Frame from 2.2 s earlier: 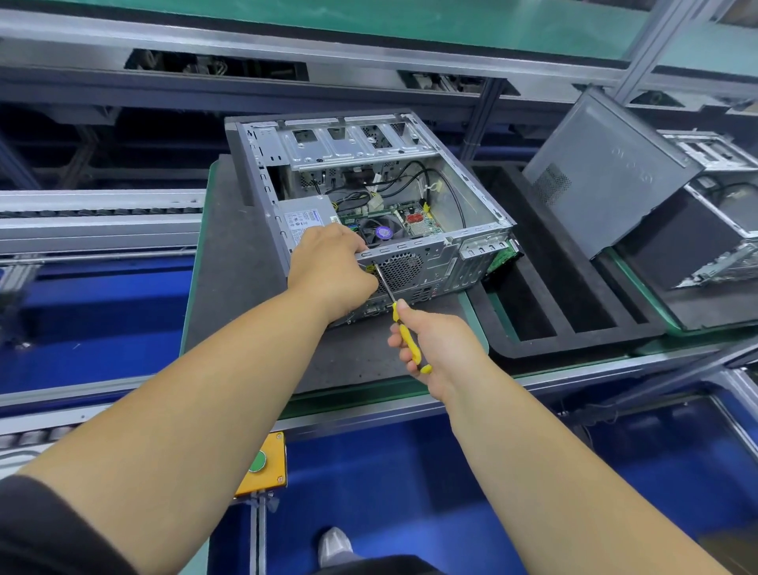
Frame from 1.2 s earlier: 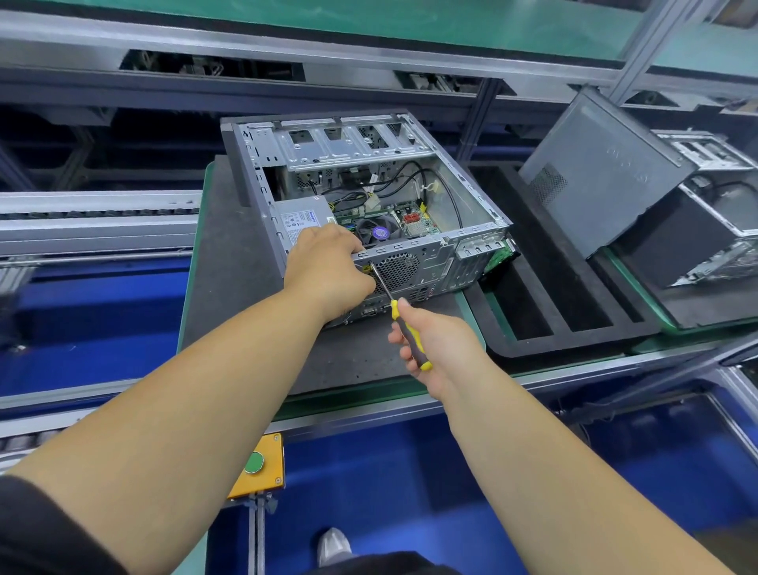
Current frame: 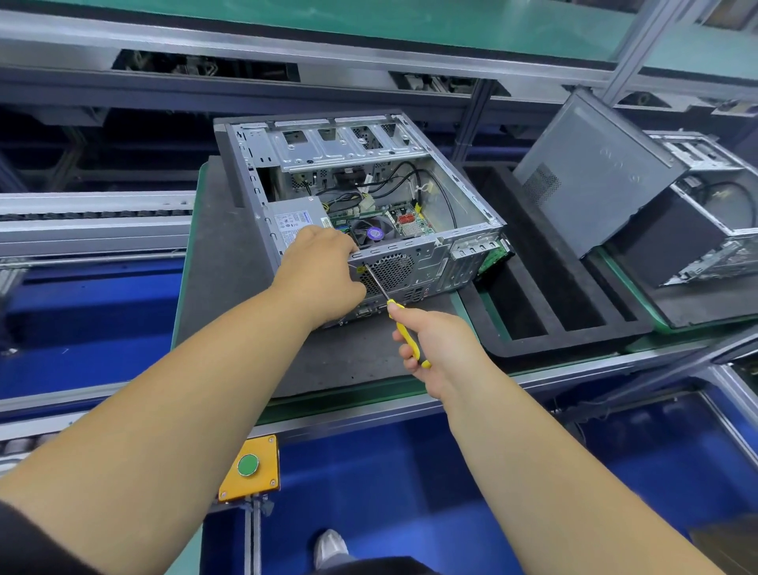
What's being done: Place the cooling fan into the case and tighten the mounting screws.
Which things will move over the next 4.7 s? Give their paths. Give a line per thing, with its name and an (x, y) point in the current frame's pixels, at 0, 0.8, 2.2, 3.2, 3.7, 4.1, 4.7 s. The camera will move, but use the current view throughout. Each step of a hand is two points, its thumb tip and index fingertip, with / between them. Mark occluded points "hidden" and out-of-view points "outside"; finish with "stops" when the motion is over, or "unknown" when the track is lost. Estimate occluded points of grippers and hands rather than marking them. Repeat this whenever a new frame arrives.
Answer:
yellow and black screwdriver: (398, 321) (394, 320) (393, 321) (392, 321) (393, 317) (395, 315) (519, 244)
left hand: (351, 280)/(353, 253) (360, 265)/(358, 241) (359, 261)/(356, 241) (358, 261)/(357, 239) (358, 261)/(357, 239) (357, 262)/(356, 238) (393, 224)/(372, 240)
right hand: (386, 303)/(392, 321) (392, 297)/(377, 333) (401, 307)/(373, 334) (394, 306)/(379, 333) (389, 303)/(386, 329) (392, 300)/(386, 328) (521, 257)/(520, 249)

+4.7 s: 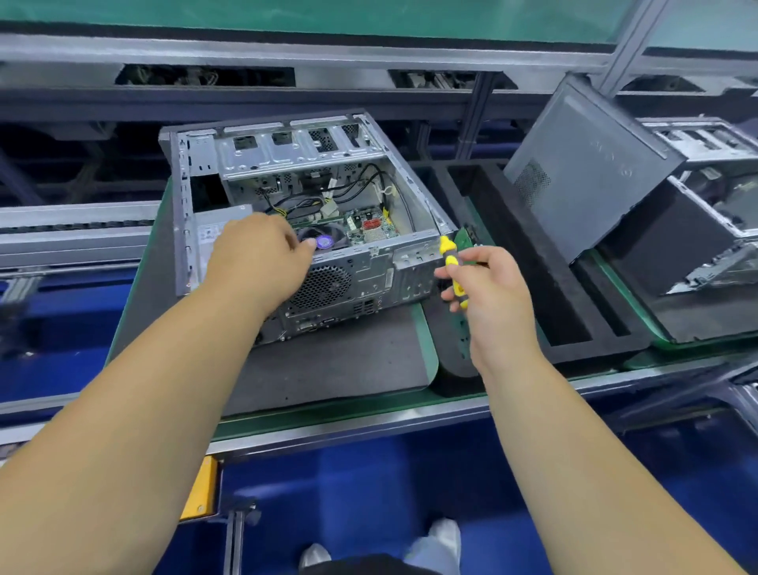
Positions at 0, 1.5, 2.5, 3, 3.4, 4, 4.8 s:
yellow and black screwdriver: (450, 255) (549, 309) (637, 227) (638, 227) (621, 221) (568, 224) (450, 273)
small metal screw: hidden hidden (588, 242) (564, 248) (543, 242) (497, 253) (390, 231)
left hand: (313, 234)/(294, 251) (508, 282)/(517, 280) (538, 255)/(543, 254) (539, 254)/(541, 249) (508, 252)/(520, 246) (470, 260)/(483, 252) (375, 223)/(393, 199)
right hand: (449, 269)/(454, 260) (545, 297)/(548, 308) (653, 205)/(639, 213) (657, 206)/(644, 215) (643, 195)/(626, 208) (584, 202)/(573, 213) (458, 279)/(458, 282)

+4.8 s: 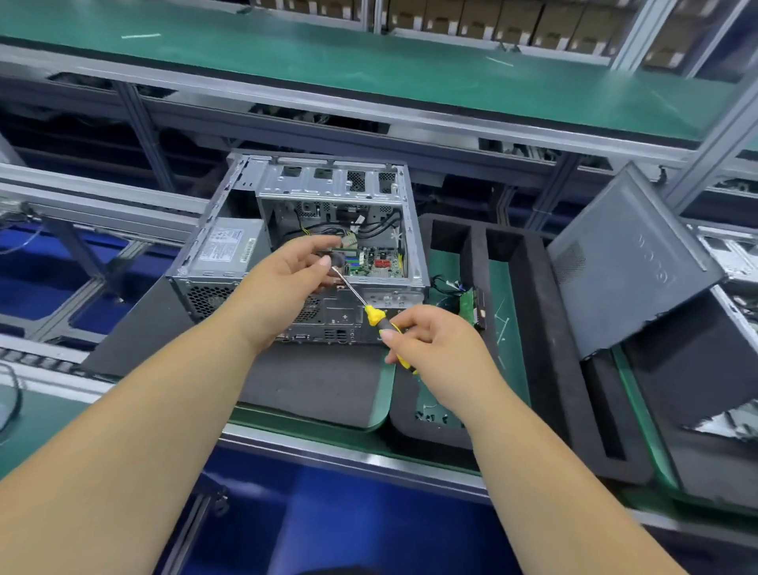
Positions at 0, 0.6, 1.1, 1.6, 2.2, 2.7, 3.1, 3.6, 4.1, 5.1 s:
yellow and black screwdriver: (379, 320) (319, 385) (314, 377) (318, 375) stops
small metal screw: (332, 267) (301, 333) (299, 323) (303, 321) stops
left hand: (325, 257)/(345, 240) (277, 304)/(290, 261) (281, 275)/(279, 276) (282, 273)/(283, 271) (283, 274)/(280, 273) (284, 273)/(282, 272) (285, 273)/(289, 267) (283, 271)/(290, 264) (283, 273)/(289, 267) (283, 273)/(285, 269)
right hand: (384, 328)/(385, 331) (319, 387)/(322, 391) (315, 378)/(313, 385) (332, 380)/(304, 387) (327, 373)/(299, 386) (329, 363)/(311, 381) (334, 376)/(306, 388) (325, 374)/(306, 389) (323, 375)/(317, 392) (333, 370)/(306, 388)

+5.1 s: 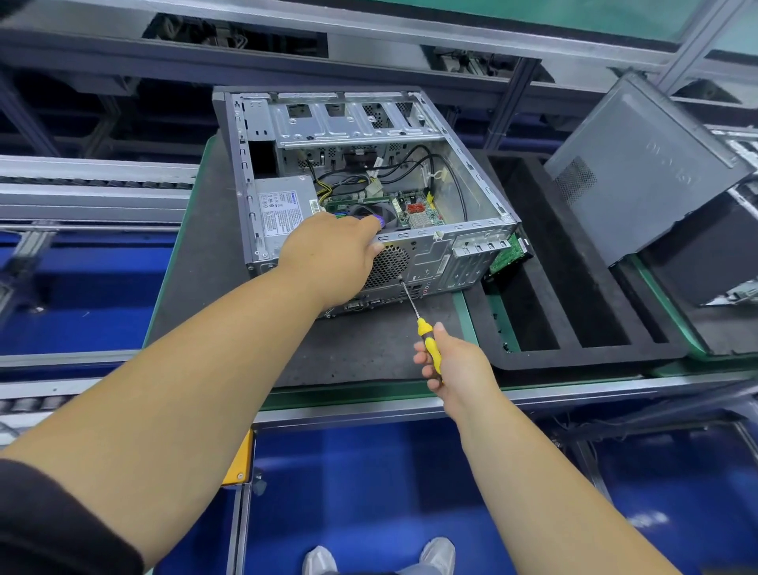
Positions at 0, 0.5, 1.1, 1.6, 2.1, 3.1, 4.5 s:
yellow and black screwdriver: (426, 333) (424, 335) (427, 331) (427, 331) (427, 332) (432, 335) (546, 315)
left hand: (378, 234)/(367, 229) (378, 235)/(365, 233) (379, 236)/(365, 233) (379, 234)/(365, 234) (378, 235)/(363, 234) (384, 252)/(369, 228) (504, 294)/(518, 280)
right hand: (433, 327)/(414, 351) (422, 323)/(415, 346) (419, 328)/(420, 345) (419, 324)/(419, 342) (436, 321)/(414, 346) (425, 327)/(420, 345) (542, 301)/(548, 311)

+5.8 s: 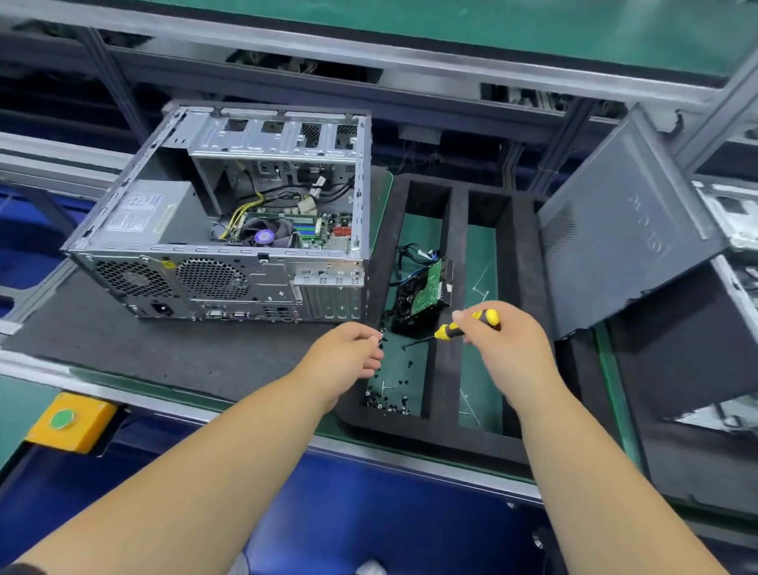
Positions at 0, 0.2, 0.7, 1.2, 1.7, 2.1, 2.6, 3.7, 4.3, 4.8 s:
yellow and black screwdriver: (452, 330) (478, 318) (498, 311) (460, 289) (287, 301) (179, 365) (149, 381) (169, 362) (184, 361) (179, 361)
small metal screw: (405, 346) (417, 334) (428, 322) (387, 303) (217, 257) (156, 298) (169, 324) (186, 310) stops
left hand: (370, 339)/(382, 338) (397, 335)/(408, 335) (418, 324)/(426, 321) (378, 305)/(386, 306) (216, 253)/(224, 246) (164, 289)/(170, 284) (189, 313)/(192, 319) (200, 305)/(202, 309) stops
right hand: (458, 310)/(457, 321) (493, 296)/(486, 307) (524, 289)/(509, 305) (485, 269)/(472, 272) (290, 316)/(295, 305) (170, 383)/(180, 375) (140, 389)/(143, 392) (179, 366)/(152, 367) (186, 364)/(167, 372) (168, 359)/(172, 372)

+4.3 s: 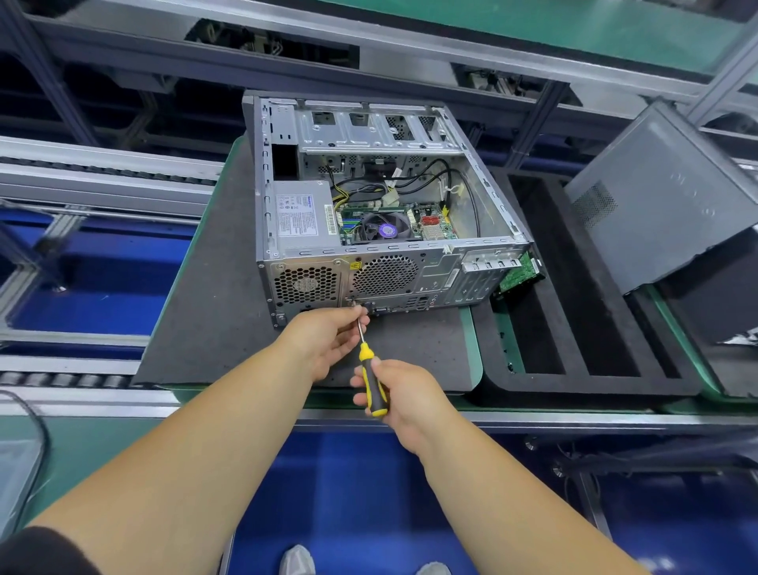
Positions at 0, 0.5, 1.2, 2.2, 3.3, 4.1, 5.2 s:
right hand: (370, 361)/(354, 372) (359, 359)/(358, 371) (371, 356)/(365, 369) (360, 354)/(350, 379) (368, 348)/(338, 369) (362, 345)/(361, 378) (364, 344)/(361, 376)

